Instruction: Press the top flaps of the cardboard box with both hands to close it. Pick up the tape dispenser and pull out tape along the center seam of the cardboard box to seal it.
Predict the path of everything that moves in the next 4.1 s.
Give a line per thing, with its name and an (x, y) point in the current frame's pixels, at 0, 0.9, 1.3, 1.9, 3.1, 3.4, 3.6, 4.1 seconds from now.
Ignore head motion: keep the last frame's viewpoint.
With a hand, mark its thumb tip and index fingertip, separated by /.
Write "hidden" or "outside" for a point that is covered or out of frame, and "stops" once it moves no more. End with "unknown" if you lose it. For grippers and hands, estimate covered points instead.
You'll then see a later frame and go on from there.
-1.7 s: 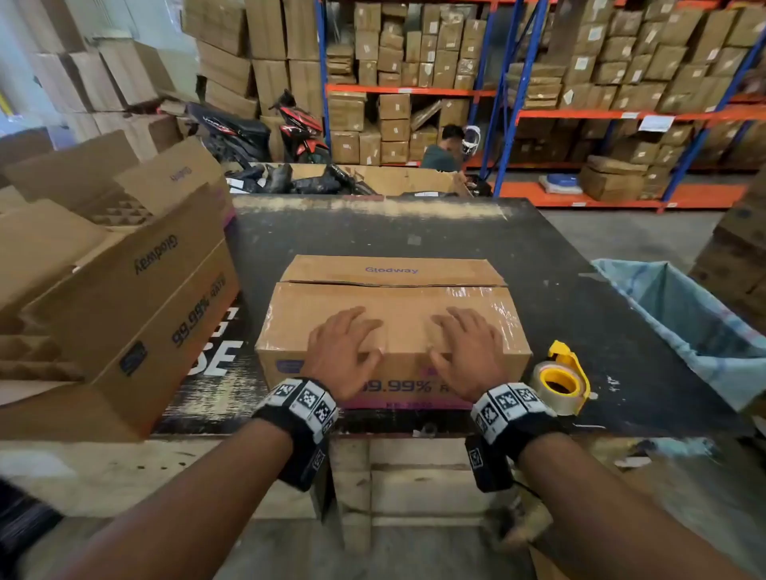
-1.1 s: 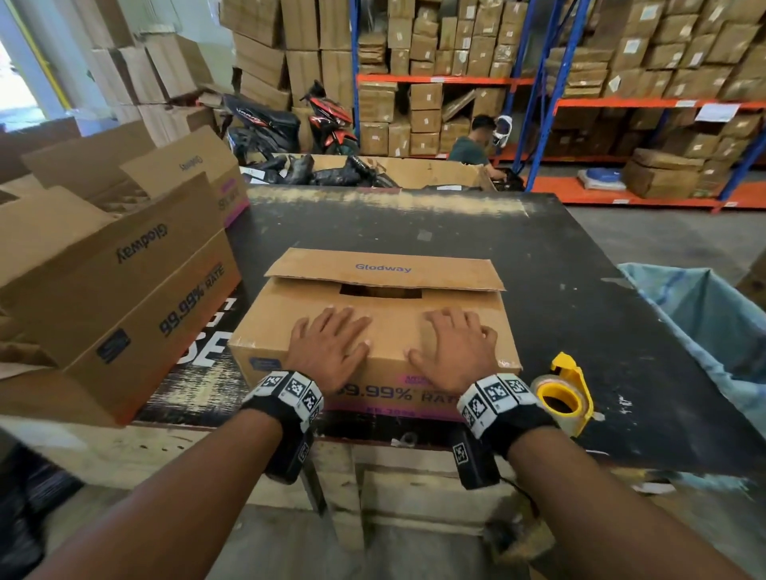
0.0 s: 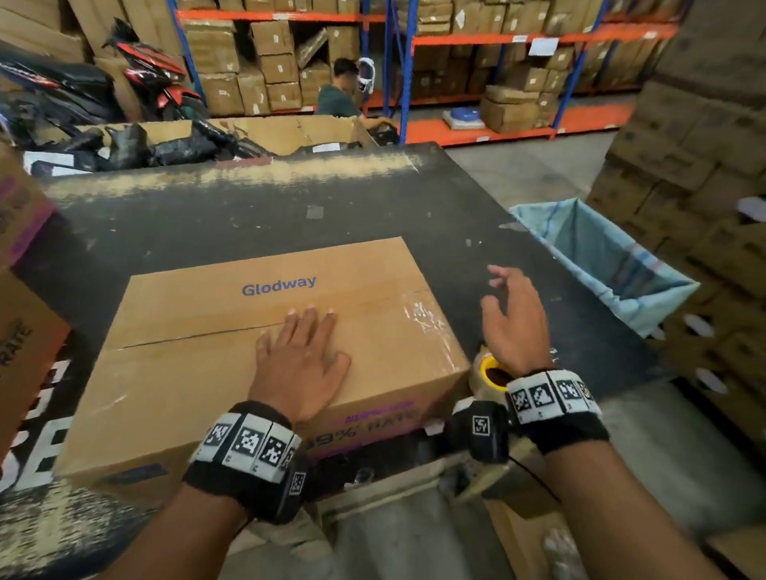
closed Glodway cardboard box: (269, 365) (281, 363) (289, 356) (325, 360) (286, 369) stops
yellow tape dispenser with clear tape roll: (491, 374) (367, 238) (338, 267) (166, 280) (115, 305) (104, 310) stops
left hand: (345, 350)/(332, 307) (346, 350)/(333, 308) (276, 351)/(261, 301) (176, 364)/(176, 329) (70, 341)/(65, 327) (97, 358)/(93, 348) (112, 398)/(111, 385) (115, 366)/(105, 314)
right hand: (487, 299)/(490, 269) (365, 245)/(371, 200) (338, 276)/(332, 234) (169, 293)/(152, 248) (138, 323)/(120, 286) (122, 328)/(107, 295) (124, 328)/(107, 295) (128, 329)/(107, 298)

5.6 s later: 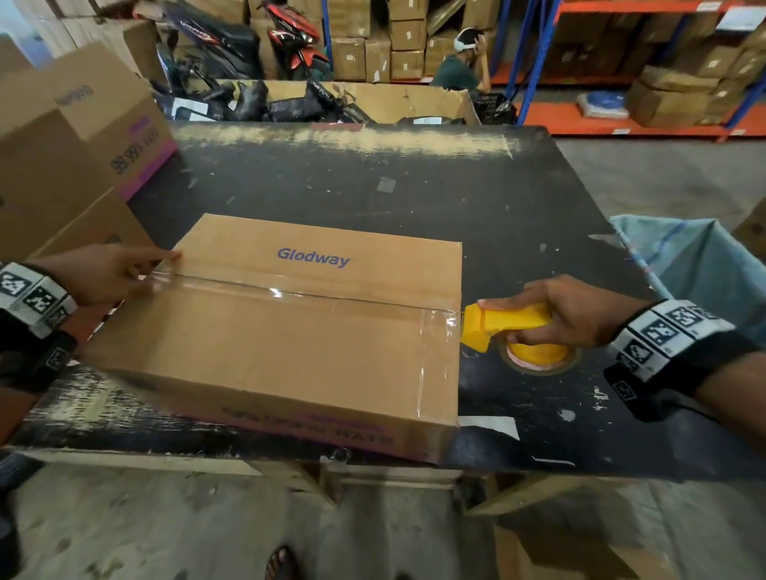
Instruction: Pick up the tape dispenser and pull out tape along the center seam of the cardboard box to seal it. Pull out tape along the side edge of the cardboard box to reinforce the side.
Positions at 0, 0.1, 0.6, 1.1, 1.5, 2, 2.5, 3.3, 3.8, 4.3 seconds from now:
yellow tape dispenser with clear tape roll: (522, 332) (523, 329) (559, 334) (555, 304) (517, 264) (431, 284) (426, 282) (414, 324) (391, 518) (407, 576)
left hand: (157, 294)/(184, 263) (200, 284)/(216, 252) (470, 349)/(464, 344) (534, 238)/(548, 235) (512, 199)/(541, 186) (451, 208)/(467, 204) (448, 238)/(463, 237) (416, 249)/(457, 240) (416, 250)/(453, 246) (411, 359)/(464, 303)
right hand: (508, 338)/(477, 302) (507, 331)/(474, 300) (540, 340)/(524, 297) (538, 325)/(589, 263) (490, 275)/(569, 213) (408, 284)/(474, 235) (403, 280)/(464, 243) (391, 316)/(463, 274) (365, 507)/(435, 469) (397, 546)/(452, 512)

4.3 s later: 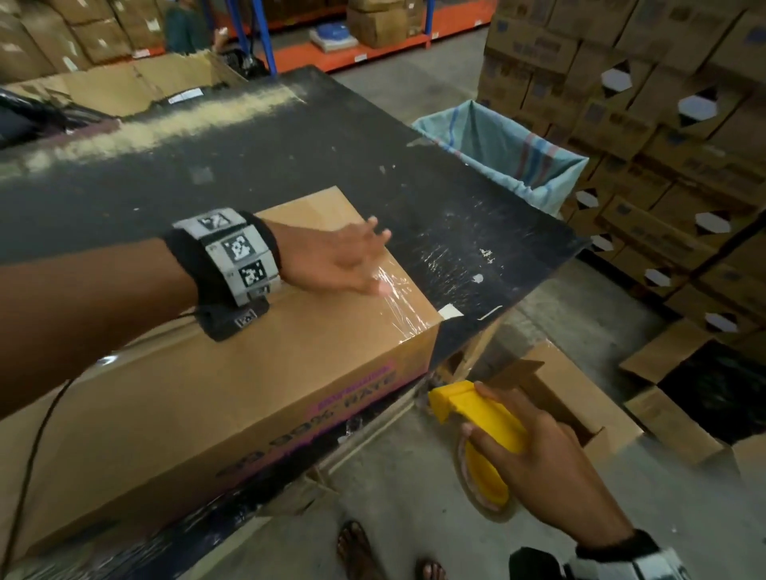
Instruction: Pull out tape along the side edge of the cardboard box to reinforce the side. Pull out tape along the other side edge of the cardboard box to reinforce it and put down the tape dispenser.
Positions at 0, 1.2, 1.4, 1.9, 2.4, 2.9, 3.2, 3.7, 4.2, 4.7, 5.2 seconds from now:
yellow tape dispenser with clear tape roll: (481, 439) (410, 464) (357, 472) outside outside outside outside outside outside (298, 496) (477, 344)
left hand: (380, 293)/(382, 228) (289, 338)/(281, 297) (238, 319)/(265, 315) (24, 242)/(57, 188) (35, 253)/(49, 230) (65, 280)/(81, 263) (55, 289)/(73, 278) (49, 292)/(67, 282) (43, 287)/(74, 279) (147, 493)/(155, 434) (339, 390)/(334, 341)
right hand: (464, 426)/(474, 379) (394, 480)/(412, 377) (351, 491)/(366, 379) (37, 428)/(53, 275) outside outside outside outside/(129, 534) outside/(182, 503) (303, 507)/(297, 406) (477, 336)/(486, 286)

